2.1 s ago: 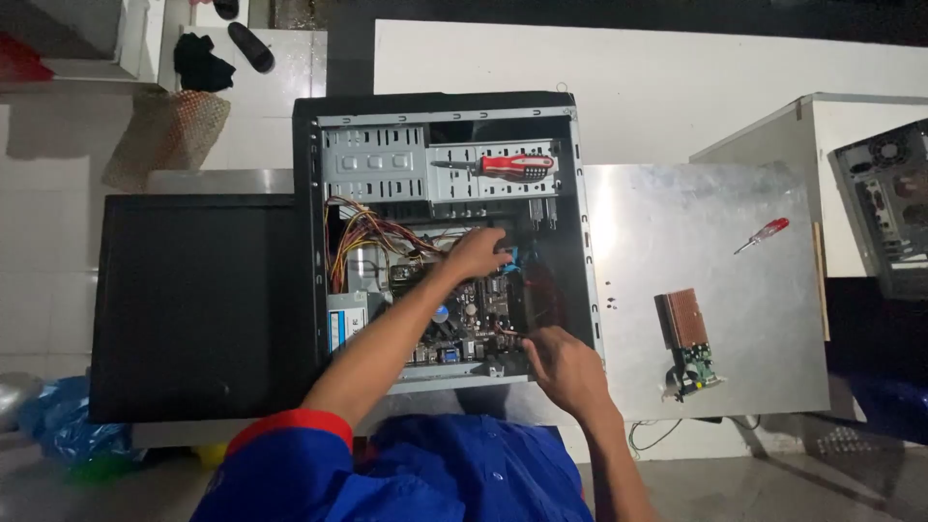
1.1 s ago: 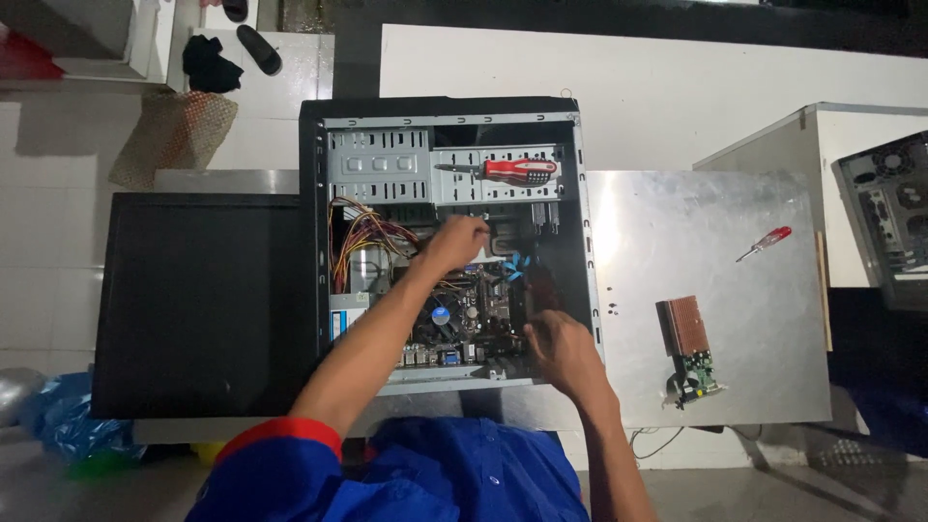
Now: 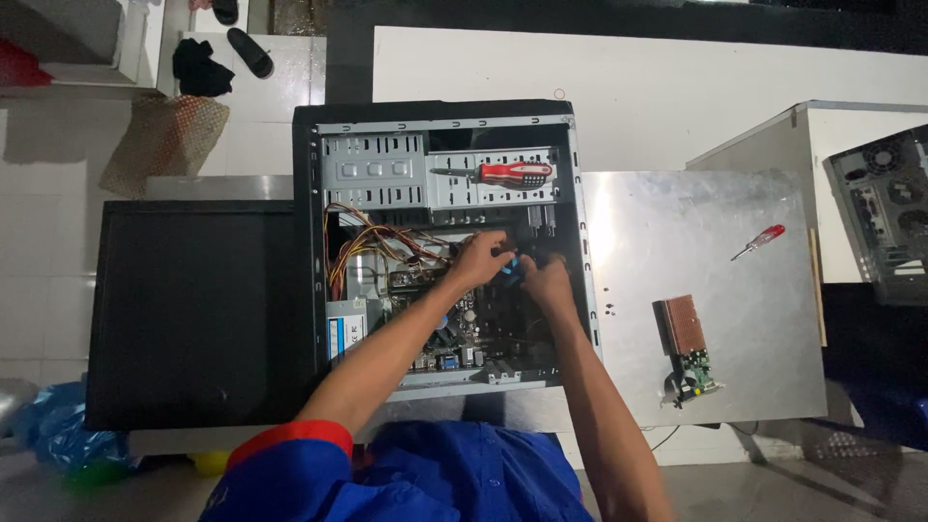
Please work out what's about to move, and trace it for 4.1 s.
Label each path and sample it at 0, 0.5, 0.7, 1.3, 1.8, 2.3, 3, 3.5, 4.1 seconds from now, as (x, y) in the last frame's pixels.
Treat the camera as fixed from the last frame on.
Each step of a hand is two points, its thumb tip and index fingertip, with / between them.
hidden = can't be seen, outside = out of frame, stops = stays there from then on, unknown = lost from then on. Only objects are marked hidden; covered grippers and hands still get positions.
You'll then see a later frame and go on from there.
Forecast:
left hand: (514, 253)/(510, 239) (519, 253)/(513, 242) (520, 252)/(513, 235) (524, 250)/(494, 229) (513, 242)/(492, 226) (503, 267)/(508, 242) (531, 226)/(503, 229) (487, 246)/(479, 221) (455, 267)/(460, 256)

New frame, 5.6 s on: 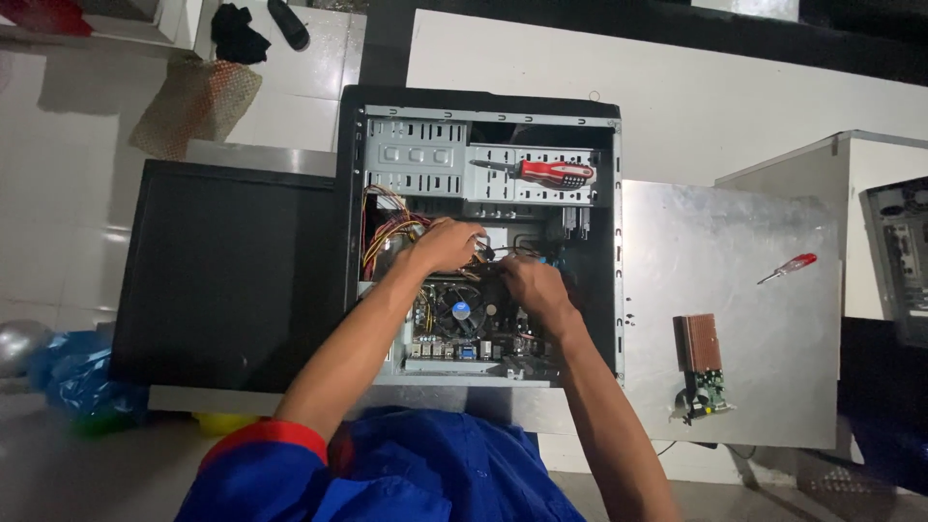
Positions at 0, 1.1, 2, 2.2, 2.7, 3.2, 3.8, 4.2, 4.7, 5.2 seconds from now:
left hand: (476, 245)/(485, 238) (524, 235)/(532, 223) (538, 252)/(532, 242) (530, 254)/(538, 230) (447, 251)/(458, 245) (429, 237)/(445, 222) (441, 227)/(438, 233) (498, 250)/(496, 248) (545, 234)/(555, 240) (525, 242)/(531, 244)
right hand: (506, 276)/(502, 268) (583, 247)/(584, 236) (550, 254)/(572, 264) (554, 258)/(577, 269) (553, 258)/(575, 265) (552, 257)/(568, 260) (549, 258)/(568, 263) (550, 260)/(570, 266) (558, 257)/(577, 260) (557, 258)/(579, 261)

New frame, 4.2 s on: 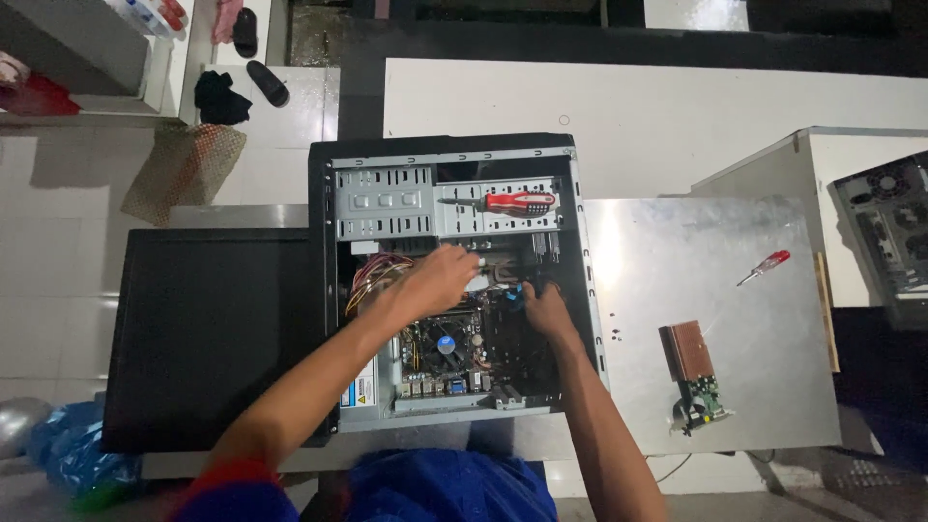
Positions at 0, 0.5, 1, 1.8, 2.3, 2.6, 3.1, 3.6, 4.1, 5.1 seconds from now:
left hand: (472, 280)/(470, 278) (516, 258)/(527, 264) (499, 268)/(506, 270) (499, 272)/(506, 255) (490, 289)/(504, 286) (509, 284)/(521, 279) (509, 286)/(525, 280) (523, 260)/(503, 279) (549, 250)/(512, 256) (544, 256)/(527, 280)
right hand: (527, 283)/(549, 285) (533, 280)/(553, 280) (532, 280)/(556, 280) (527, 284)/(553, 284) (541, 283)/(547, 290) (522, 279)/(538, 285) (528, 282)/(534, 284) (537, 306)/(536, 310) (540, 320)/(541, 307) (546, 298)/(537, 300)

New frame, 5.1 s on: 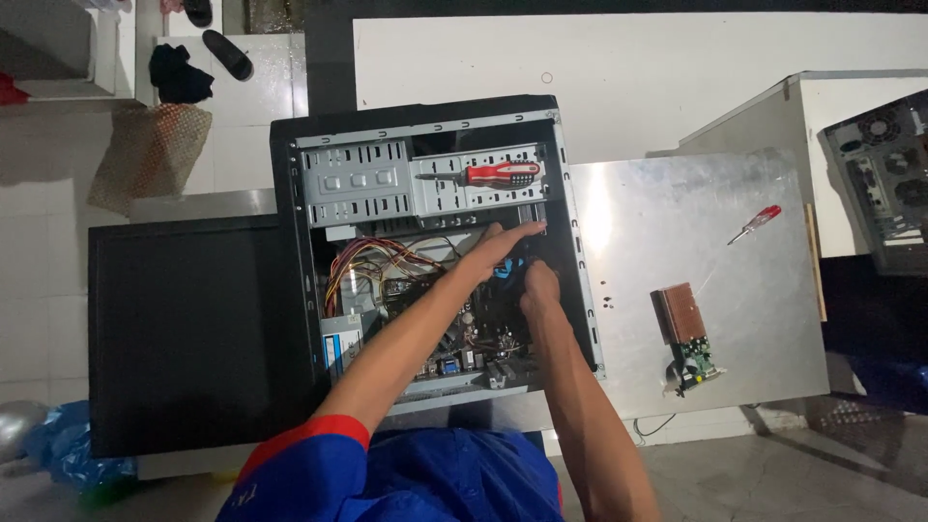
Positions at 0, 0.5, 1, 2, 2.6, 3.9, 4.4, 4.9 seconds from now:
left hand: (532, 227)/(516, 252) (533, 227)/(513, 244) (540, 227)/(510, 241) (529, 228)/(513, 248) (534, 227)/(514, 245) (511, 220)/(487, 226) stops
right hand: (537, 268)/(528, 270) (538, 274)/(528, 275) (533, 259)/(527, 259) (534, 259)/(525, 263) (535, 257)/(524, 261) (538, 256)/(536, 260) (532, 258)/(535, 265) (533, 259)/(550, 261)

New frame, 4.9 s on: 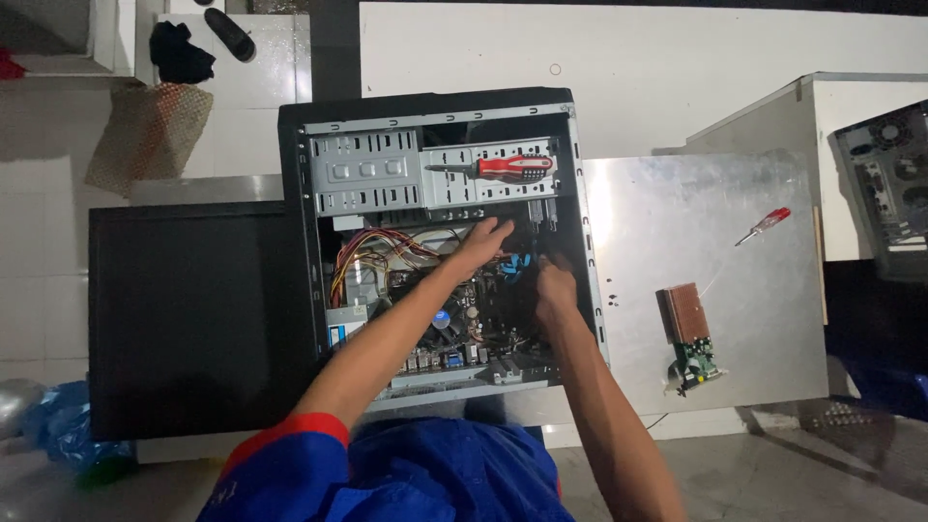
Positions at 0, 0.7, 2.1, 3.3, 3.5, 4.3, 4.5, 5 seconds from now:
left hand: (514, 219)/(493, 221) (513, 220)/(493, 222) (531, 214)/(499, 221) (543, 218)/(506, 226) (539, 216)/(513, 229) (541, 219)/(520, 236) (548, 222)/(523, 239) (539, 224)/(525, 250)
right hand: (541, 256)/(557, 259) (539, 258)/(557, 256) (539, 254)/(533, 258) (539, 274)/(535, 269) (539, 265)/(534, 263) (544, 262)/(536, 265) (537, 275)/(536, 274) (545, 261)/(536, 264)

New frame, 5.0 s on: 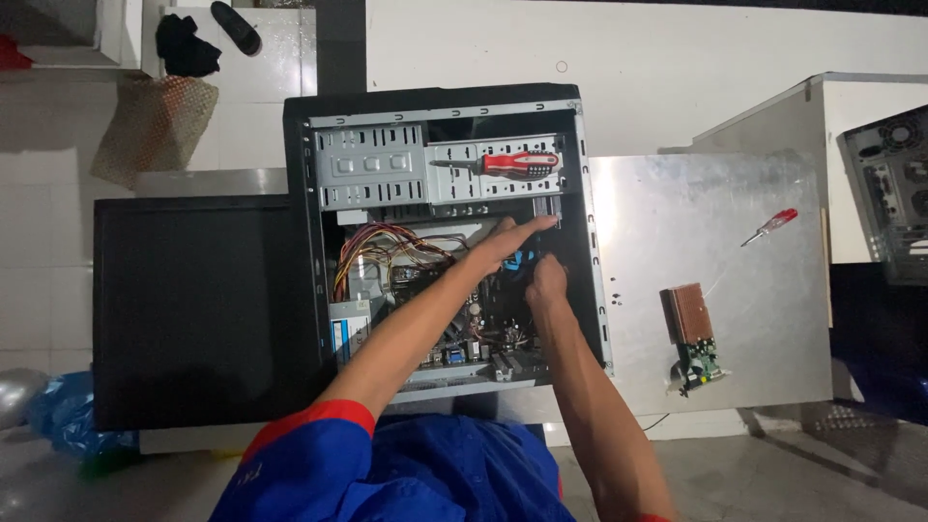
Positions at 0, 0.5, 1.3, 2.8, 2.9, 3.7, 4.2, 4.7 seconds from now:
right hand: (547, 257)/(538, 260) (543, 250)/(544, 259) (539, 258)/(528, 256) (539, 279)/(540, 284) (540, 267)/(540, 276) (554, 256)/(548, 269) (554, 254)/(555, 264) (553, 256)/(557, 263)

